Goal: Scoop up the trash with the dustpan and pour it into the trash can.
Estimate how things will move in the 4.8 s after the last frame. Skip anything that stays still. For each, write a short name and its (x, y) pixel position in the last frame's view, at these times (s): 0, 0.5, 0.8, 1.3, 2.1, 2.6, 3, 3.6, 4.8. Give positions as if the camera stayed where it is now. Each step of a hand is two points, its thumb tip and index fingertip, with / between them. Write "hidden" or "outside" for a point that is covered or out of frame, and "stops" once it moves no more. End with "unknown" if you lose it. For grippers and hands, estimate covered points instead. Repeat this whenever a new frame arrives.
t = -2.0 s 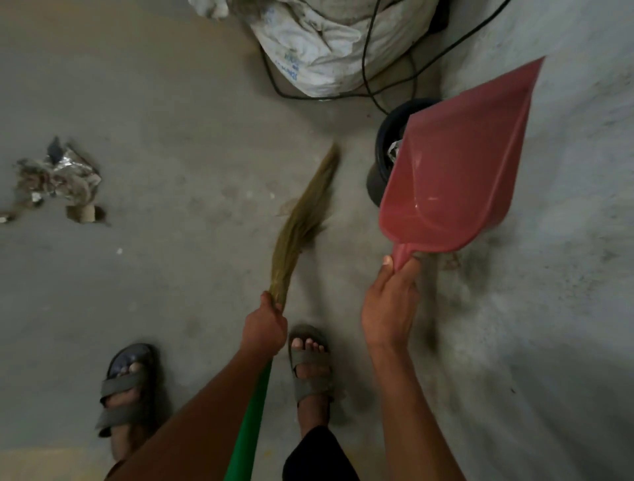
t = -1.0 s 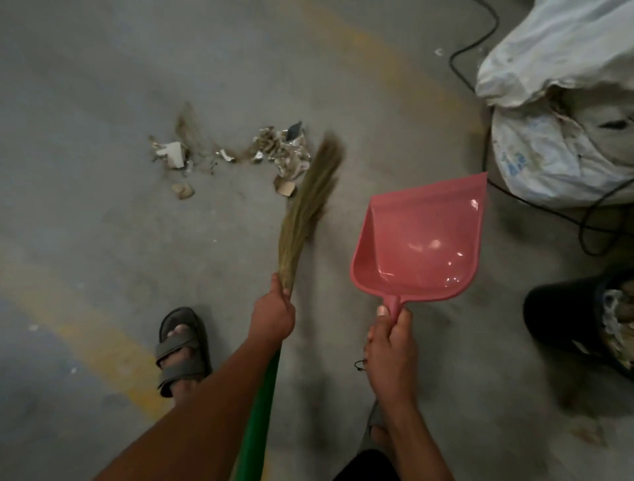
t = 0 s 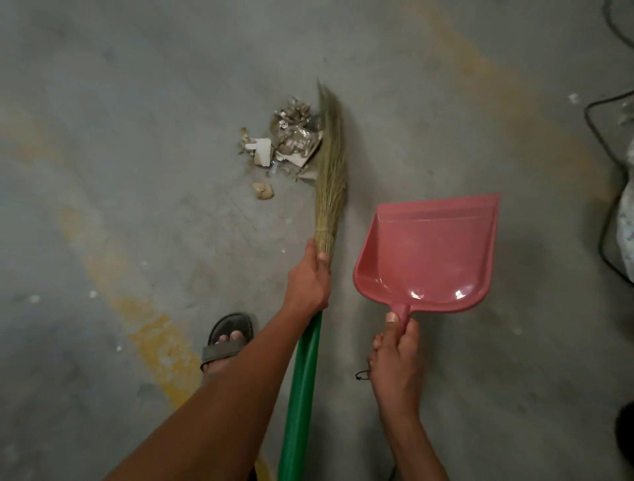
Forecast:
grass broom with green handle: (326, 230) (217, 170) (235, 191) (279, 223) (272, 230) (263, 221) (286, 283) (317, 255) (336, 102)
red plastic dustpan: (429, 258) (393, 244) (392, 241) (396, 247) (395, 252) (398, 261) (407, 273) (396, 285) (342, 236)
pile of paper and wrapper scraps: (289, 142) (290, 142) (293, 143) (358, 156) (361, 164) stops
left hand: (322, 252)/(313, 236) (219, 194)/(204, 174) (229, 226)/(225, 211) (262, 262)/(257, 233) (259, 267)/(252, 241) (264, 249)/(245, 226) (303, 320)/(278, 303) (323, 294)/(301, 266) (311, 129)/(317, 103)
right hand: (394, 314)/(384, 322) (365, 301)/(361, 308) (368, 297)/(362, 303) (371, 304)/(366, 308) (374, 306)/(369, 307) (377, 315)/(372, 321) (385, 326)/(378, 332) (381, 326)/(369, 334) (341, 269)/(328, 276)

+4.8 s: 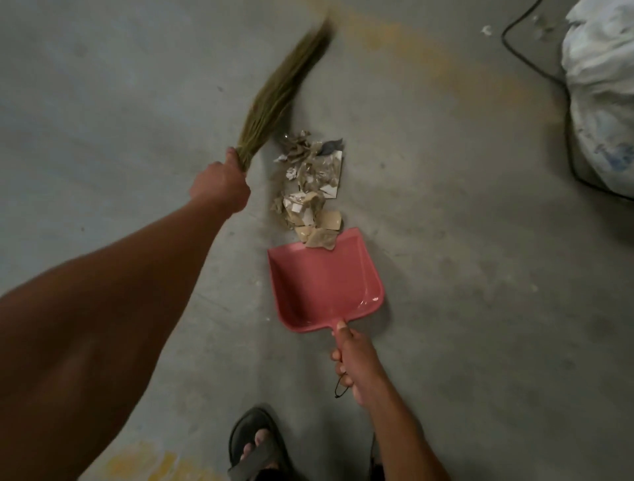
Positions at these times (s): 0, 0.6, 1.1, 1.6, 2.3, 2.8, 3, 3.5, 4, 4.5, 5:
grass broom with green handle: (253, 141) (271, 197) (305, 267) (330, 217) (319, 248) (229, 235) (254, 254) (308, 303) (288, 293) (350, 331) (343, 313)
red plastic dustpan: (325, 283) (354, 245) (384, 257) (395, 258) (386, 267) (384, 265) (382, 262) (393, 265) (412, 278) (434, 293) (449, 300)
pile of paper and wrapper scraps: (312, 188) (331, 188) (380, 244) (390, 246) (385, 264) (385, 260) (383, 257) (390, 260) (411, 274) (430, 287) (448, 300)
left hand: (239, 183)/(232, 150) (239, 228)/(249, 197) (276, 303)/(282, 269) (312, 246)/(314, 214) (299, 278)/(299, 250) (223, 266)/(208, 250) (240, 290)/(231, 267) (286, 335)/(286, 303) (274, 324)/(266, 299) (328, 361)/(327, 328) (328, 348)/(323, 319)
right hand: (340, 322)/(329, 335) (373, 275)/(364, 283) (396, 280)/(387, 285) (414, 289)/(404, 290) (420, 298)/(409, 296) (431, 277)/(434, 299) (429, 271)/(431, 294) (430, 278)/(431, 297) (462, 302)/(462, 319) (476, 314)/(469, 317) (496, 334)/(491, 344)

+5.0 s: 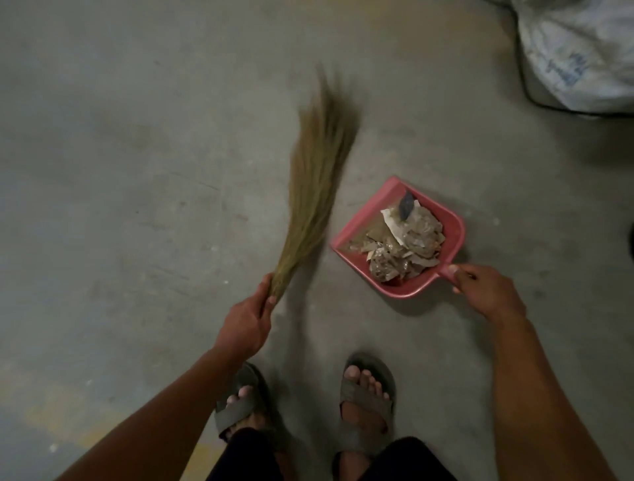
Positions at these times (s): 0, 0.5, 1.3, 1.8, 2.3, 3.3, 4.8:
grass broom with green handle: (288, 261) (338, 246) (565, 218) outside outside outside outside
red plastic dustpan: (401, 239) (428, 227) outside outside outside outside outside
pile of paper and wrapper scraps: (403, 241) (418, 230) outside outside outside outside outside
left hand: (274, 295)/(270, 271) (314, 274)/(313, 244) (556, 230)/(535, 207) outside outside outside outside
right hand: (448, 264)/(447, 276) (467, 274)/(455, 280) outside outside outside outside outside

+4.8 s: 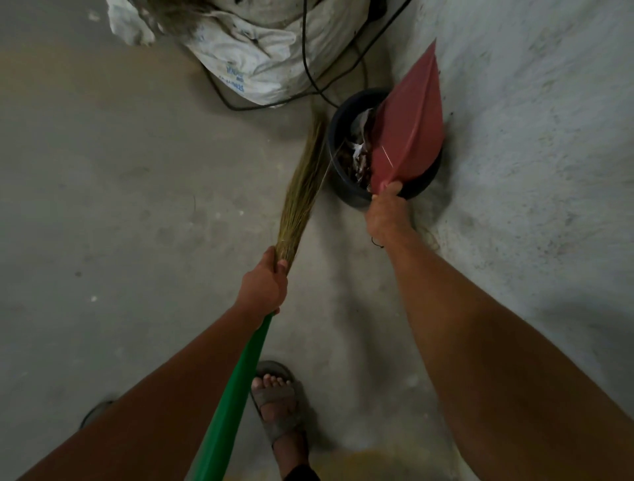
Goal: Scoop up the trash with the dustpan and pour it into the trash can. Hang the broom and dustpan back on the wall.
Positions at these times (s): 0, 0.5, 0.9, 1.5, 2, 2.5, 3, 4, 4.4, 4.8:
grass broom with green handle: (288, 244) (256, 248) (192, 257) (112, 391) outside hidden hidden hidden hidden hidden
red plastic dustpan: (407, 129) (464, 120) (473, 133) (564, 364) outside hidden hidden hidden hidden hidden
left hand: (282, 259)/(273, 245) (249, 265)/(241, 247) (171, 287)/(174, 261) (65, 454)/(101, 413) outside unknown
right hand: (377, 200)/(390, 194) (409, 213)/(421, 218) (390, 235)/(401, 247) outside outside unknown

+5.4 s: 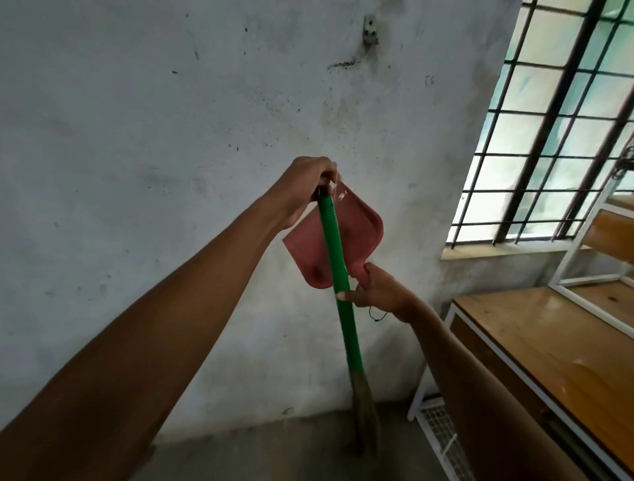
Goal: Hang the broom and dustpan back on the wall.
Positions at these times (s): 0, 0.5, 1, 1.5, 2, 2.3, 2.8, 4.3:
grass broom with green handle: (349, 327) (360, 361) (401, 348) (381, 309) (343, 280) (354, 246) (378, 190) (373, 177)
red plastic dustpan: (342, 238) (406, 233) (456, 244) (402, 249) (387, 245) (397, 225) (416, 170) (364, 138)
left hand: (332, 171)/(335, 184) (425, 262)/(394, 271) (403, 244)/(398, 250) (399, 200)/(400, 208) (378, 181)/(380, 192) (371, 142)/(372, 151) (377, 70)/(383, 75) (374, 40)/(373, 32)
right hand: (338, 298)/(347, 283) (403, 247)/(403, 251) (409, 236)/(399, 241) (406, 208)/(403, 204) (402, 184)/(398, 184) (400, 146)/(395, 147) (412, 88)/(406, 90) (379, 32)/(386, 25)

